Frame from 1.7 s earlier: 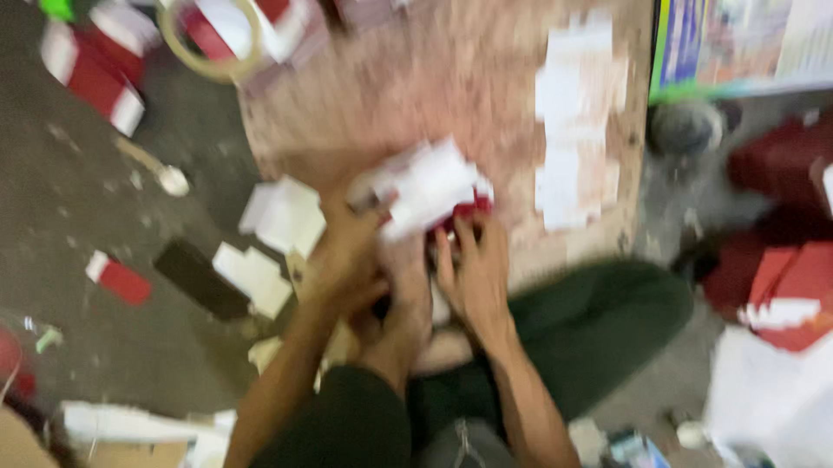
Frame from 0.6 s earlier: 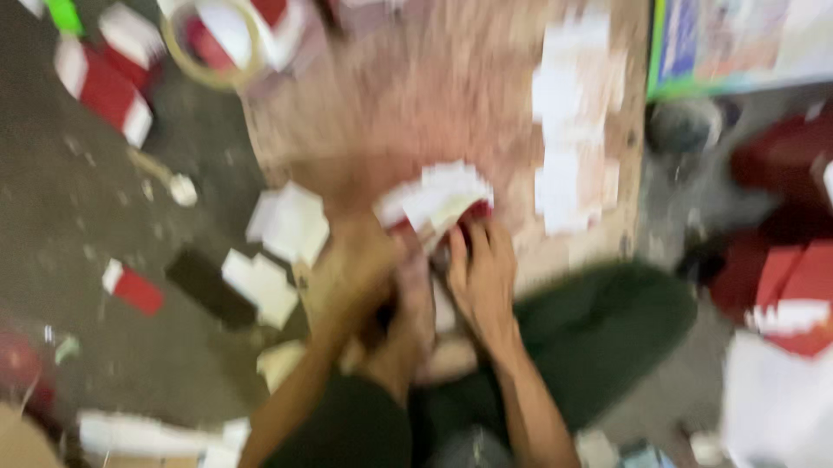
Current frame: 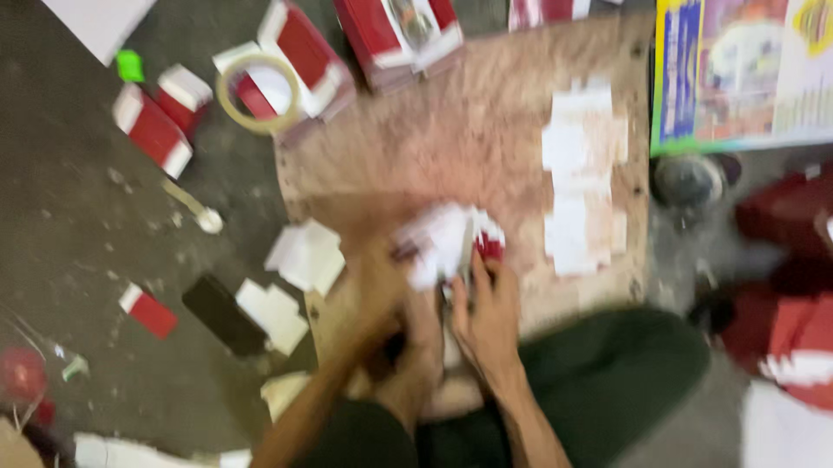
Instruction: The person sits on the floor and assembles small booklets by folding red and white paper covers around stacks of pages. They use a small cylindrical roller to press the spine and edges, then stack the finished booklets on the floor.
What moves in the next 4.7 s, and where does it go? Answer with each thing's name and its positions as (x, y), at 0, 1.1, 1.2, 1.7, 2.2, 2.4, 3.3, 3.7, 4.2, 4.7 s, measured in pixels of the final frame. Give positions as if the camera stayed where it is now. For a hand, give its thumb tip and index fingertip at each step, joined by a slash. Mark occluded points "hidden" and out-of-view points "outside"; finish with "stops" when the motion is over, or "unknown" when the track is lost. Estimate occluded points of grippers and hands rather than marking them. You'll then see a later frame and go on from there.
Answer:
stack of red and white paper sleeves: (450, 244) (426, 180) (446, 233) (436, 213) (427, 209) (427, 206) (426, 203) (448, 236) (438, 219) (449, 227)
left hand: (435, 244)/(421, 219) (429, 248)/(418, 231) (431, 243)/(422, 227) (435, 239)/(425, 222) (428, 236)/(415, 218) (429, 234)/(416, 215) (426, 228)/(414, 210) (440, 238)/(427, 214) (423, 232)/(413, 213) (445, 248)/(450, 222)
right hand: (458, 256)/(473, 227) (459, 252)/(469, 234) (459, 249)/(476, 224) (461, 249)/(470, 227) (456, 275)/(466, 257) (456, 265)/(466, 243) (456, 266)/(465, 247) (461, 249)/(468, 227) (468, 249)/(469, 234) (468, 252)/(462, 212)

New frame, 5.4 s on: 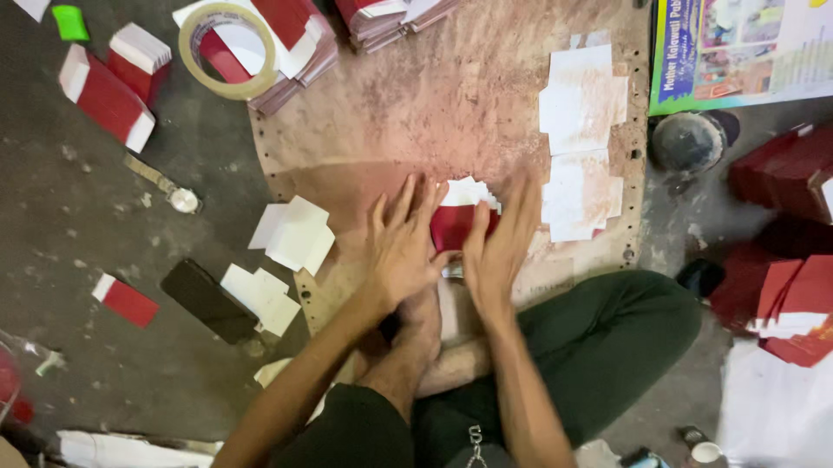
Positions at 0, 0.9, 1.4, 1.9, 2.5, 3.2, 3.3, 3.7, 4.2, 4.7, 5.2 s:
stack of red and white paper sleeves: (459, 221) (457, 216) (441, 222) (469, 223) (470, 223) (441, 231) (449, 228) (448, 188) (453, 200) (449, 199) (448, 212)
left hand: (451, 252)/(441, 171) (413, 205)/(409, 187) (443, 236)/(450, 228) (473, 260)/(464, 168) (456, 257)/(460, 178) (451, 229)/(443, 190) (442, 232)/(441, 189) (446, 235)/(430, 167) (449, 209)/(427, 165) (443, 207)/(427, 173) (428, 194)/(428, 172)
right hand: (478, 189)/(519, 156) (470, 233)/(498, 182) (470, 224)/(469, 206) (552, 232)/(526, 173) (462, 286)/(491, 205) (477, 194)/(481, 169) (502, 175)/(500, 163) (475, 228)/(492, 163) (472, 256)/(527, 177) (460, 215)/(496, 167) (454, 222)/(489, 171)

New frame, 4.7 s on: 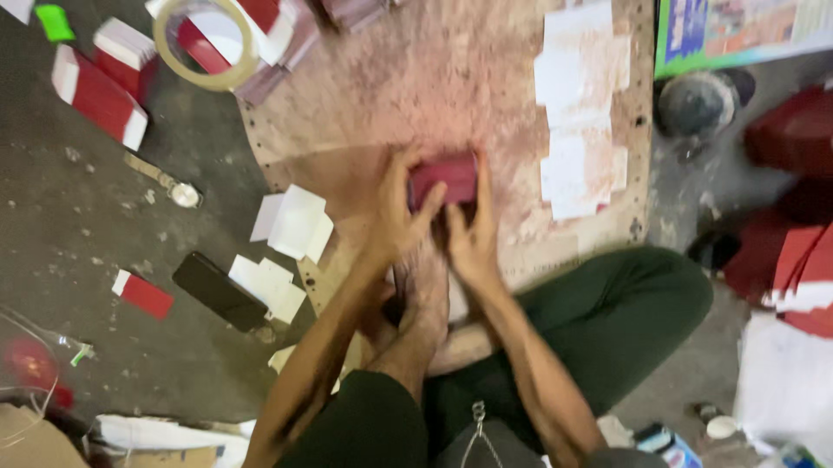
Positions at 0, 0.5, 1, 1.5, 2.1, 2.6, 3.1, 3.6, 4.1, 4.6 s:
stack of red and white paper sleeves: (444, 181) (444, 194) (445, 190) (429, 206) (449, 164) (451, 200) (445, 211) (438, 210) (432, 119) (440, 101)
left hand: (439, 189)/(420, 155) (422, 177)/(421, 154) (432, 179)/(431, 169) (433, 202)/(430, 184) (437, 189)/(441, 155) (432, 200)/(439, 184) (438, 199)/(447, 181) (435, 195)/(438, 171) (393, 157)/(403, 115) (411, 128)/(413, 87)
right hand: (456, 196)/(491, 145) (451, 205)/(484, 149) (440, 213)/(492, 162) (445, 208)/(455, 167) (445, 204)/(487, 149) (446, 190)/(449, 169) (452, 187)/(460, 158) (464, 167)/(464, 129) (455, 127)/(473, 63) (499, 89)/(541, 26)

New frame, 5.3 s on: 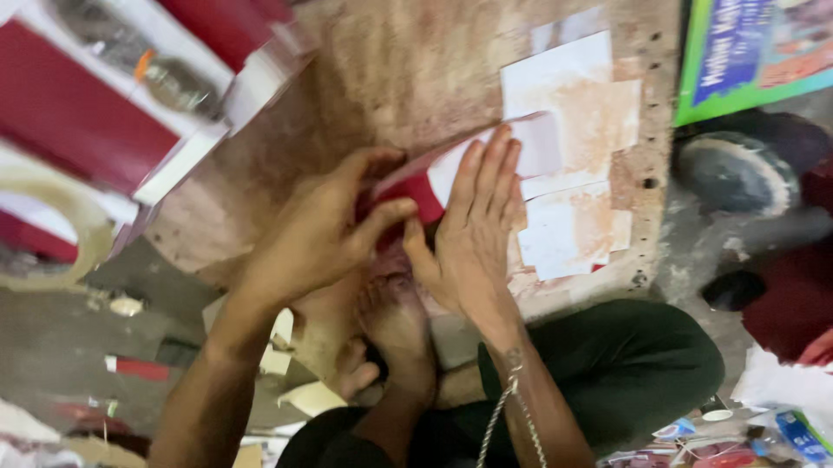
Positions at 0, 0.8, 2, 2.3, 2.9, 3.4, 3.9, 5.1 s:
stack of red and white paper sleeves: (445, 175) (456, 185) (452, 187) (434, 198) (425, 191) (451, 197) (453, 181) (453, 185)
dark round pressing tool with wooden handle: (737, 175) (731, 189) outside (494, 197) (506, 188) outside (572, 180) (751, 113)
left hand: (420, 202)/(403, 145) (403, 242)/(419, 200) (397, 230)/(409, 189) (429, 231)/(364, 162) (426, 216)/(368, 157) (414, 234)/(377, 177) (420, 226)/(372, 154) (418, 216)/(385, 163)
right hand: (415, 220)/(487, 146) (624, 208)/(683, 194) outside (468, 232)/(486, 189) (489, 208)/(529, 162) outside (526, 198)/(575, 133) (741, 123)/(797, 97)

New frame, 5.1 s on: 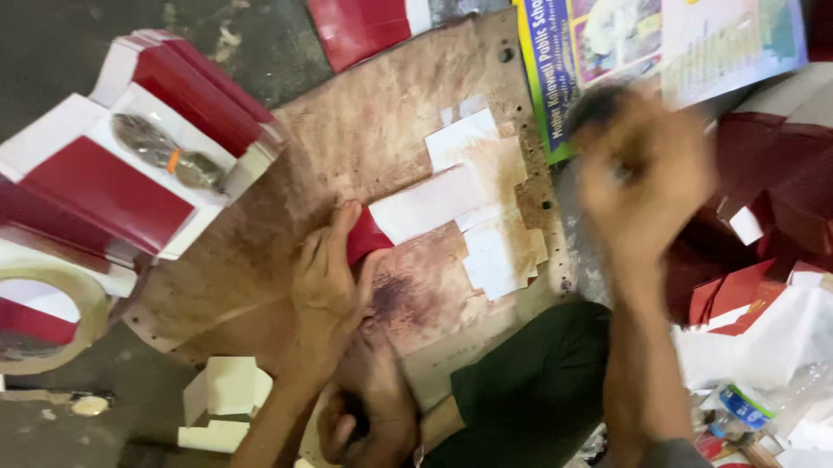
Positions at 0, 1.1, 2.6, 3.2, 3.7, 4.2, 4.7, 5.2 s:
stack of red and white paper sleeves: (410, 212) (402, 209) (414, 217) (395, 205) (409, 233) (453, 205) (464, 201) (404, 321)
stack of red and white paper sleeves: hidden hidden hidden hidden (356, 224) (246, 269) stops
dark round pressing tool with wooden handle: (607, 127) (462, 219) (533, 189) (565, 162) (647, 106) stops
left hand: (385, 244)/(351, 202) (385, 245)/(340, 197) (391, 261)/(352, 220) (377, 251)/(360, 216) (335, 271)/(315, 233) (418, 220)/(428, 169) (421, 213)/(428, 187) (390, 346)/(375, 309)
right hand: (600, 133)/(624, 111) (429, 245)/(441, 203) (460, 222)/(477, 191) (542, 169)/(585, 160) (385, 294)/(449, 202) (467, 242)/(485, 179) (517, 220)/(525, 195) (413, 338)/(421, 334)

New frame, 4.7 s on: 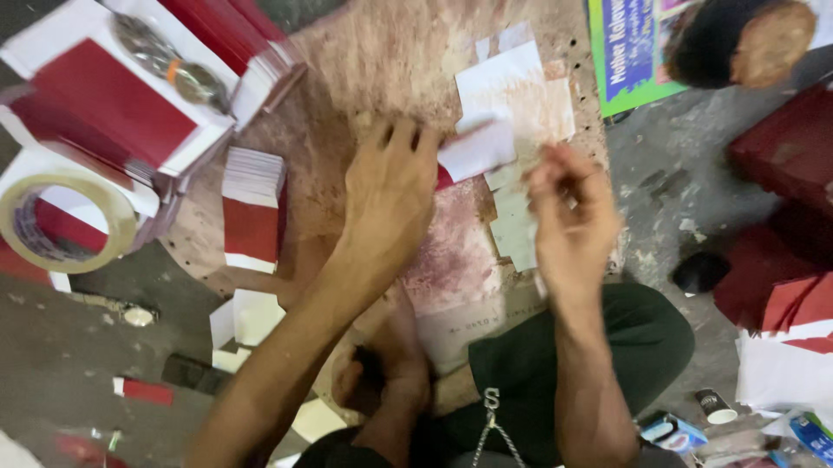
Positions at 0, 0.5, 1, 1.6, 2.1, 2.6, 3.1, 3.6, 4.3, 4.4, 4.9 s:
stack of red and white paper sleeves: (471, 152) (401, 276) (400, 266) (399, 263) (393, 274) (386, 272) (383, 271) (380, 278) (377, 280) (378, 268) (379, 274)
left hand: (424, 163)/(433, 133) (382, 297)/(372, 260) (355, 274)/(372, 241) (377, 312)/(376, 276) (391, 315)/(373, 278) stops
right hand: (530, 179)/(542, 151) (411, 295)/(420, 293) (418, 278)/(412, 281) (424, 235)/(437, 213) (425, 239)/(429, 225) (402, 262)/(409, 234) (412, 242)/(416, 228) (402, 250)/(408, 235) (394, 260)/(402, 240) (395, 259)/(405, 234) (405, 245)/(408, 233)

